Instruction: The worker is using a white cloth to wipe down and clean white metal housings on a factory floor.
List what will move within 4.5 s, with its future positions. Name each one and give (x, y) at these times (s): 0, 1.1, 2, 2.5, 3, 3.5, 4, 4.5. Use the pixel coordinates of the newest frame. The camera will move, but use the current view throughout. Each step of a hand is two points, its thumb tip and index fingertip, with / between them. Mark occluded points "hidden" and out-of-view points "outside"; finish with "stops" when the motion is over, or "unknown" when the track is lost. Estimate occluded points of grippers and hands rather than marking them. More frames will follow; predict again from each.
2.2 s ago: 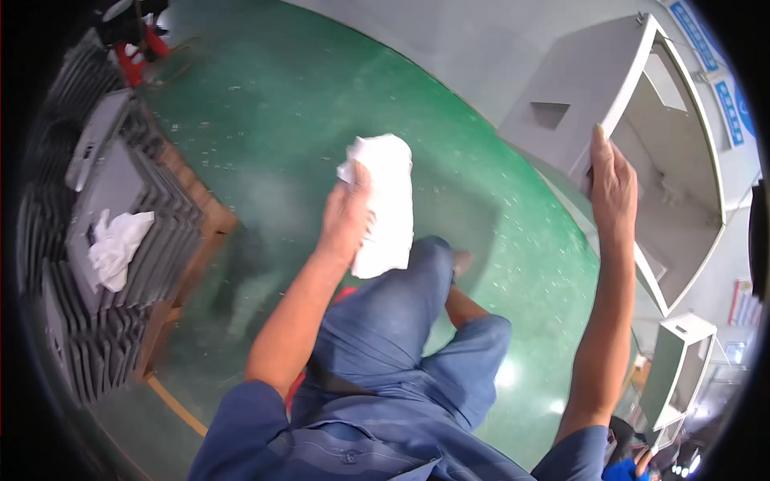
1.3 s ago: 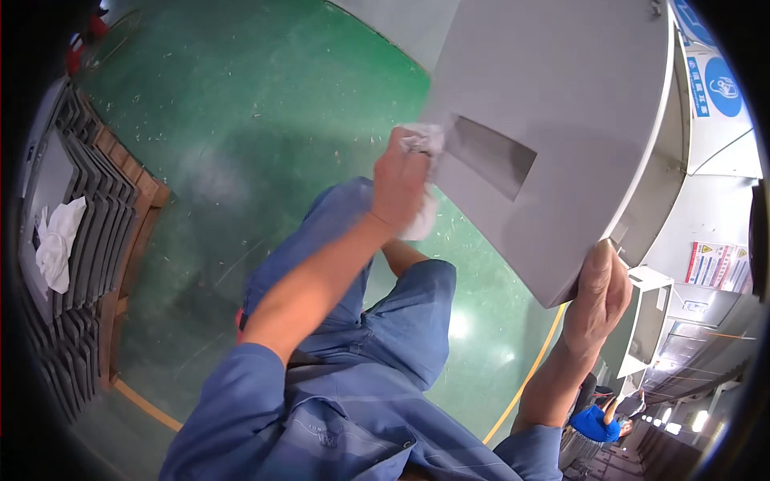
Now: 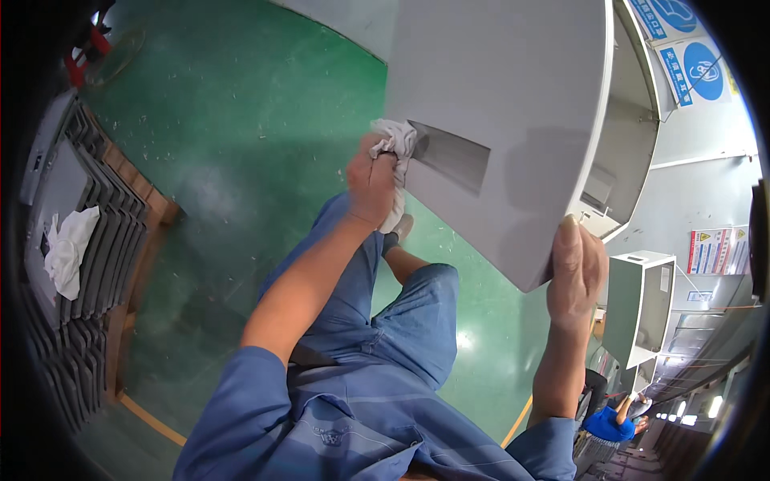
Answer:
white wiping cloth: (395, 156) (368, 260) (464, 227) (494, 234) (447, 243) (437, 239) (551, 141) (456, 155)
white metal housing: (529, 126) (512, 74) (484, 22) (484, 22) (484, 22) (484, 7) (501, 22) (478, 39)
left hand: (394, 155)/(396, 140) (362, 237)/(377, 211) (456, 192)/(462, 174) (499, 202)/(490, 196) (584, 122)/(581, 101) (569, 80)/(540, 73) (567, 84)/(542, 87) (552, 80)/(528, 86)
right hand: (567, 221)/(556, 253) (531, 162)/(497, 186) (540, 178)/(518, 174) (517, 251)/(479, 216) (443, 248)/(437, 237) (435, 247)/(430, 236) (547, 155)/(545, 140) (473, 156)/(463, 152)

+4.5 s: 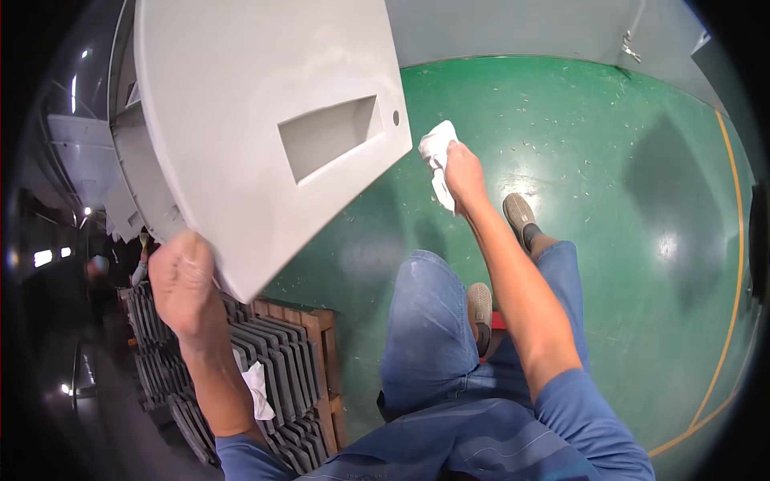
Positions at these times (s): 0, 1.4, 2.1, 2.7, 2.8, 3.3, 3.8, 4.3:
white wiping cloth: (439, 156) (311, 88) (317, 113) (391, 280) (444, 255) (535, 281) (482, 285) (487, 290)
white metal housing: (247, 132) (195, 144) (189, 149) (187, 119) (181, 122) (179, 199) stops
left hand: (193, 234)/(216, 253) (145, 277)/(201, 275) (141, 247)/(183, 256) (157, 179)/(177, 190) (164, 173)/(181, 167) (471, 324)/(502, 292) (470, 280)/(483, 264) (483, 271)/(490, 258)
right hand: (453, 142)/(449, 140) (305, 89)/(314, 89) (317, 101)/(326, 103) (409, 236)/(385, 271) (490, 217)/(434, 236) (588, 260)/(520, 259) (508, 274)/(479, 270) (519, 289)/(494, 285)

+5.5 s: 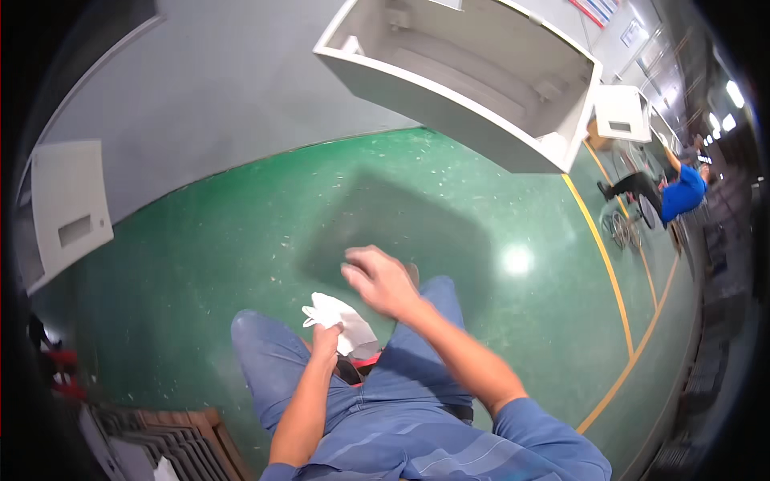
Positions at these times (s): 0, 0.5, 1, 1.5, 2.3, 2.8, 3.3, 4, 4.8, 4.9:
white wiping cloth: (343, 325) (357, 318) (361, 320) (347, 319) (306, 203) (315, 221) (300, 186) (290, 184) (252, 258) (252, 256)
white metal housing: (463, 78) (453, 69) (428, 90) (360, 117) (304, 149) (312, 151) (330, 169) (319, 162) (276, 204) (276, 211)
left hand: (342, 324)/(337, 311) (354, 319)/(350, 314) (359, 315)/(356, 311) (350, 315)/(344, 307) (322, 224)/(314, 221) (294, 209)/(296, 215) (271, 157)/(282, 157) (316, 221)/(306, 216) (266, 265)/(261, 262) (266, 262)/(260, 266)
right hand: (349, 271)/(353, 258) (374, 69)/(389, 54) (391, 105)/(412, 108) (336, 118)/(364, 143) (347, 187)/(360, 216) (333, 212)/(362, 250) (353, 263)/(383, 295) (435, 223)/(421, 282) (347, 240)/(350, 288) (336, 246)/(344, 292)

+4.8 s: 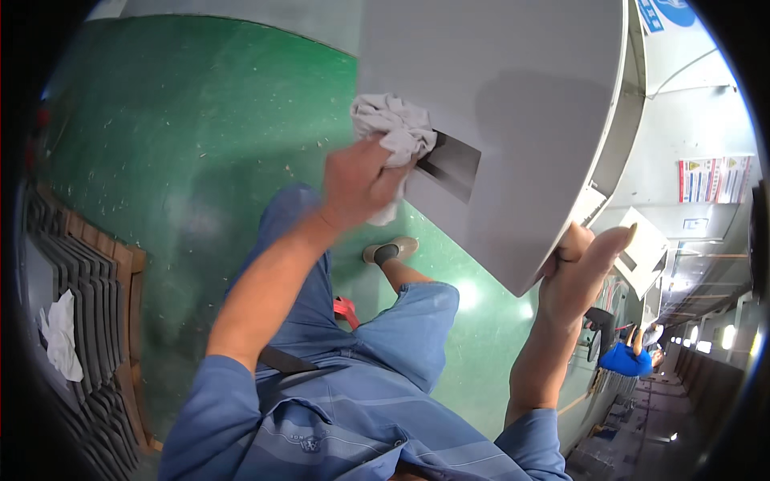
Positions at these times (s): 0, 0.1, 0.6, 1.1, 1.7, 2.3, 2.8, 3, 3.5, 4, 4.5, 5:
white wiping cloth: (392, 135) (386, 132) (389, 184) (466, 300) (423, 279) (436, 245) (417, 253) (405, 259) (439, 248) (477, 140) (594, 154) (435, 154)
white metal housing: (505, 126) (504, 132) (520, 146) (525, 109) (481, 51) (492, 31) (492, 31) (492, 31) (502, 47) (495, 56) (499, 41) (488, 45)
left hand: (406, 154)/(396, 146) (401, 150)/(383, 147) (397, 147)/(408, 150) (441, 303)/(451, 297) (430, 230)/(427, 213) (422, 226)/(429, 211) (420, 235)/(411, 214) (499, 179)/(496, 149) (554, 109)/(507, 111) (524, 110)/(517, 100) (532, 112)/(501, 91) (556, 88)/(473, 115)
right hand: (626, 235)/(523, 248) (621, 232)/(520, 247) (594, 192)/(514, 232) (582, 176)/(497, 237) (569, 157)/(476, 208) (479, 261)/(444, 254) (418, 262)/(412, 246) (400, 262)/(399, 249) (452, 253)/(441, 237) (464, 159)/(474, 156) (566, 173)/(593, 166) (457, 142)/(450, 136)

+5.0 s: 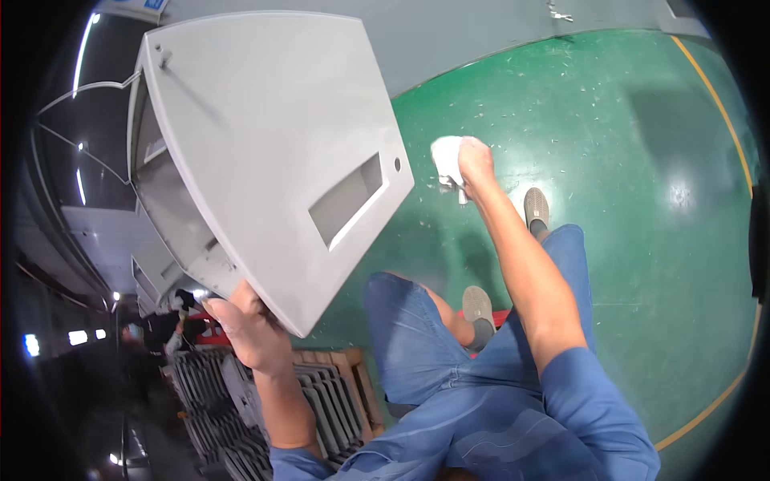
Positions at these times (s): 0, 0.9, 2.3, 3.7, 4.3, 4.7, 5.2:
white wiping cloth: (449, 162) (254, 86) (328, 348) (496, 269) (505, 260) (510, 253) (480, 251)
white metal housing: (265, 162) (244, 169) (231, 175) (198, 238) stops
left hand: (200, 300)/(275, 259) (194, 282)/(253, 247) (208, 212)/(251, 203) (461, 270)/(472, 247) (483, 232)/(492, 219) (491, 240)/(490, 222) (451, 245)/(475, 228)
right hand: (451, 134)/(447, 130) (269, 111)/(269, 81) (324, 329)/(316, 317) (508, 302)/(496, 265) (524, 237)/(524, 222) (531, 236)/(525, 225) (507, 275)/(482, 261)

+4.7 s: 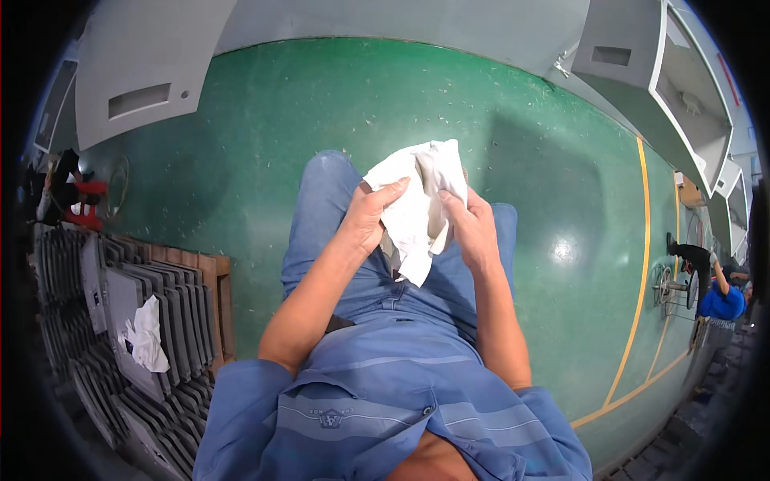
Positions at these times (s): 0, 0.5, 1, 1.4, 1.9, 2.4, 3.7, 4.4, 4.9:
white wiping cloth: (417, 204) (389, 190) (393, 178) (384, 184) (412, 226) (370, 182) (468, 81) (478, 33) (574, 117)
white metal housing: (650, 82) (650, 82) (650, 82) (650, 82) (650, 82) (650, 82) (574, 43) (588, 45) (574, 44)
left hand: (407, 183)/(410, 168) (361, 173)/(390, 168) (377, 177)/(389, 169) (351, 150)/(388, 148) (395, 215)/(417, 208) (370, 188)/(378, 173) (457, 72)/(460, 73) outside/(474, 4) (568, 179)/(581, 138)
right hand: (444, 198)/(439, 187) (408, 222)/(392, 198) (378, 225)/(377, 205) (437, 198)/(444, 173) (442, 188)/(430, 186) (577, 74)/(574, 71) (574, 83)/(568, 108) (580, 106)/(567, 126) (597, 165)/(608, 133)

